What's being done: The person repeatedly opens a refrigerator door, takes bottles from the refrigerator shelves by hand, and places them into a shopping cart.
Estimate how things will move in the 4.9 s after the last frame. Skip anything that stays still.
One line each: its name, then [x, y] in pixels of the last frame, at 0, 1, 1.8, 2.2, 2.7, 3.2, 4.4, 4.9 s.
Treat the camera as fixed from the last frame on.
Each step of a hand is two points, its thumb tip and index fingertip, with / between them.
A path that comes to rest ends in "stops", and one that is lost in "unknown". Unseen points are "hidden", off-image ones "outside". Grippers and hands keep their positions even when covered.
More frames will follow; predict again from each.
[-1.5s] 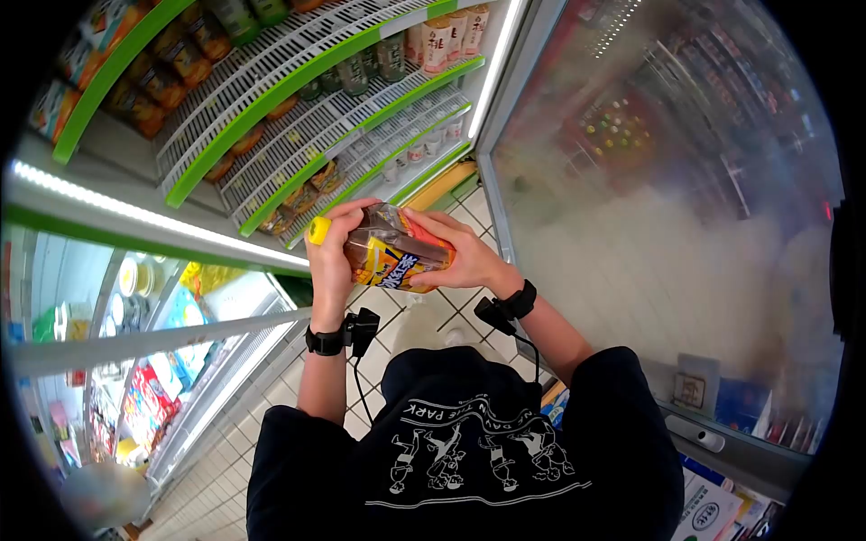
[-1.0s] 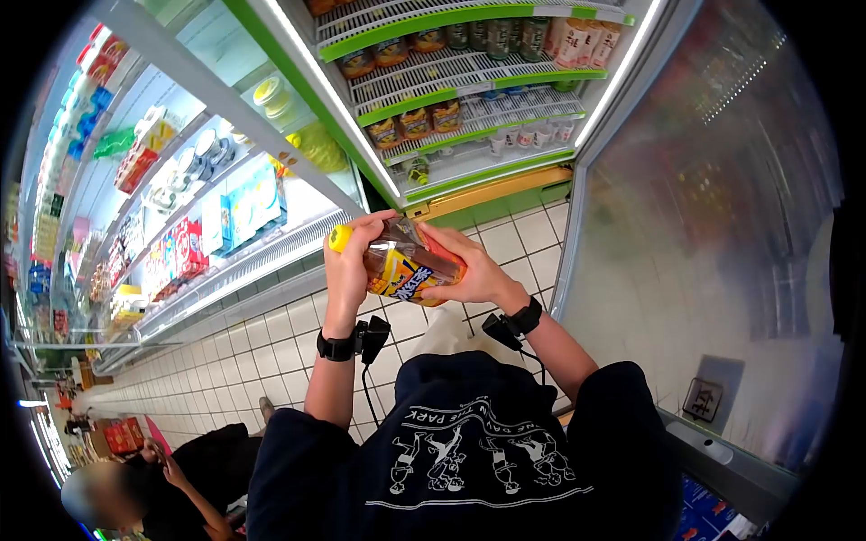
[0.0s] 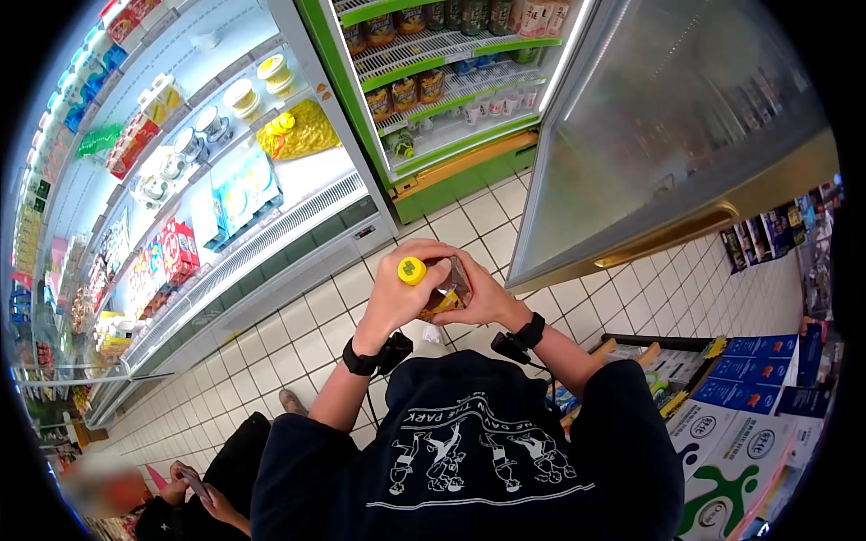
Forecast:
iced tea bottle with yellow cap: [436, 284] [600, 248] [584, 147] [616, 133] [681, 138] [693, 143] [680, 125] [666, 150]
green-framed glass refrigerator door: [670, 135] [468, 85] [534, 28] stops
left hand: [443, 269]/[448, 255] [478, 151]/[439, 136] [455, 111]/[419, 100] [616, 155]/[606, 115] [680, 155]/[677, 127] [689, 156]/[681, 136] [686, 134]/[676, 125] [675, 153]/[663, 145]
right hand: [437, 322]/[440, 248] [587, 276]/[614, 225] [579, 171]/[592, 130] [612, 156]/[621, 123] [680, 153]/[681, 132] [698, 139]/[697, 137] [685, 126]/[681, 122] [668, 153]/[664, 150]

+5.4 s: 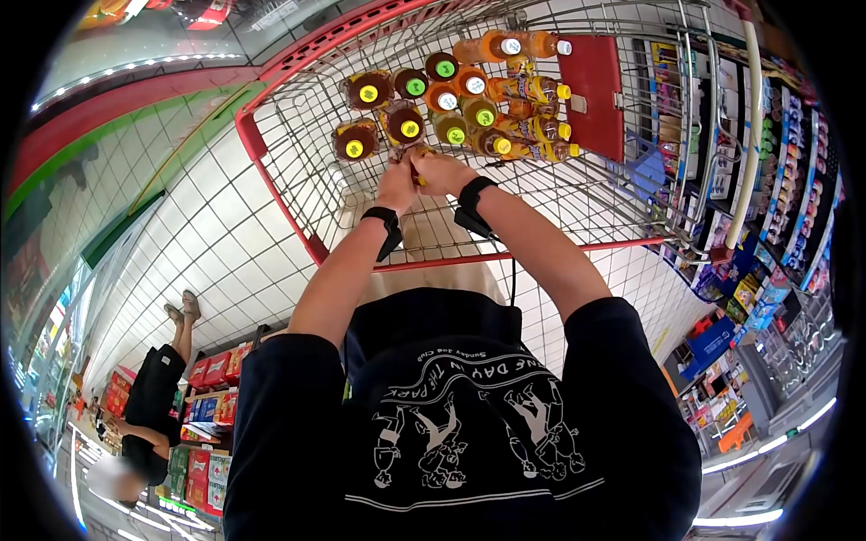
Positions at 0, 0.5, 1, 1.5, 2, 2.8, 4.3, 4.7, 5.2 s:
left hand: [418, 180]/[412, 158] [412, 182]/[402, 153] [369, 180]/[361, 180] [201, 308]/[207, 300] [209, 388]/[214, 384] [107, 378]/[109, 375] [37, 336]/[36, 329] [37, 335]/[36, 328] [60, 368]/[59, 363]
right hand: [421, 186]/[419, 162] [413, 195]/[413, 166] [402, 164]/[410, 158] [140, 229]/[161, 236] [91, 368]/[99, 364] [52, 346]/[53, 341] [58, 384]/[56, 383] [74, 404]/[72, 403] [84, 408]/[82, 406]

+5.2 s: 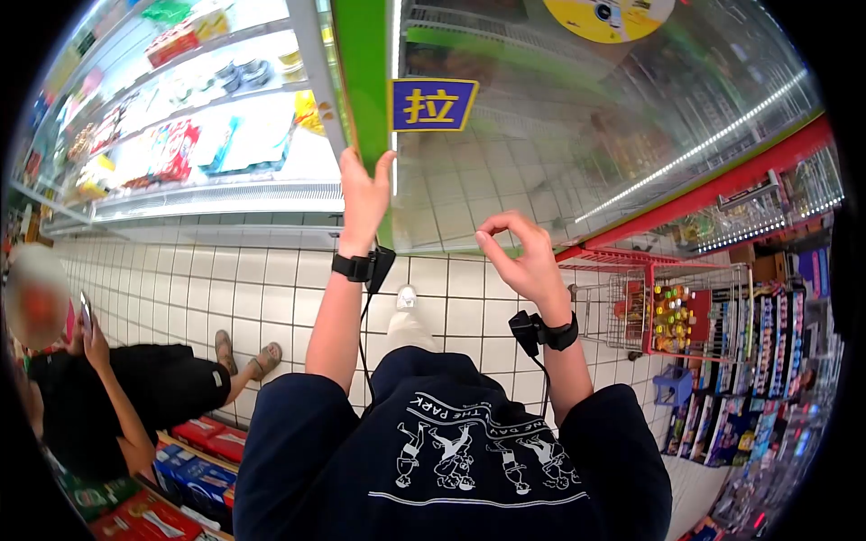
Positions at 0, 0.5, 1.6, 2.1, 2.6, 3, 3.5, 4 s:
green-framed glass refrigerator door: [575, 115] [584, 211] [703, 350] [676, 421] [671, 429] [628, 379] stops
left hand: [391, 152]/[368, 149] [387, 288]/[386, 276] [439, 417]/[446, 404] [488, 453]/[498, 443] [495, 374]/[494, 371] [490, 223]/[487, 211] [484, 153]/[471, 141] [477, 149]/[471, 138]
right hand: [482, 237]/[486, 232] [476, 387]/[480, 381] [392, 414]/[400, 405] [478, 454]/[486, 451] [547, 456]/[555, 456] [572, 368]/[575, 368] [506, 172]/[512, 167] [473, 155]/[478, 146]

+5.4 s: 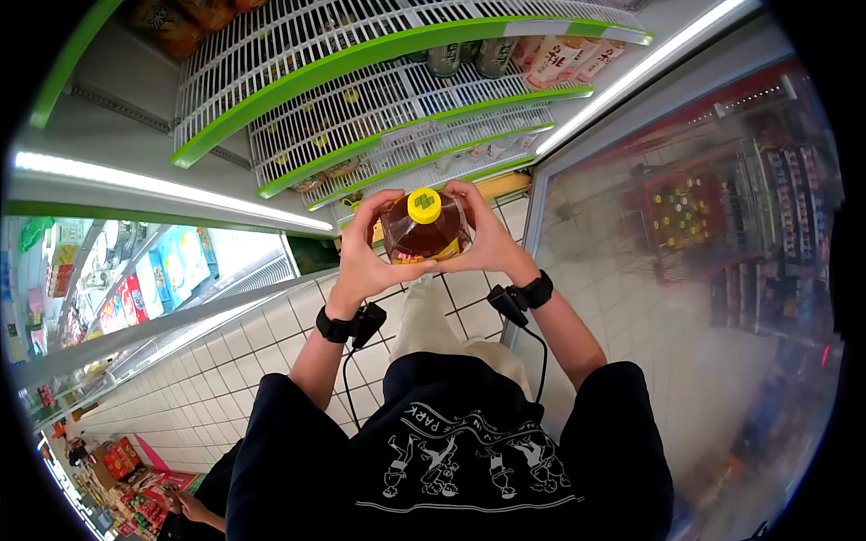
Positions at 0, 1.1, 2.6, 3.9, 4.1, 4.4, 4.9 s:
iced tea bottle with yellow cap: [424, 227] [435, 460] outside [691, 436] [715, 407] [731, 372] [736, 287]
left hand: [432, 267]/[403, 195] [448, 485]/[405, 436] outside [680, 455]/[706, 418] [707, 424]/[727, 386] [725, 388]/[739, 354] [733, 305]/[739, 273]
right hand: [432, 271]/[440, 191] [438, 473]/[453, 403] outside [679, 449]/[702, 418] [707, 419]/[725, 389] [724, 384]/[739, 356] [733, 305]/[739, 272]

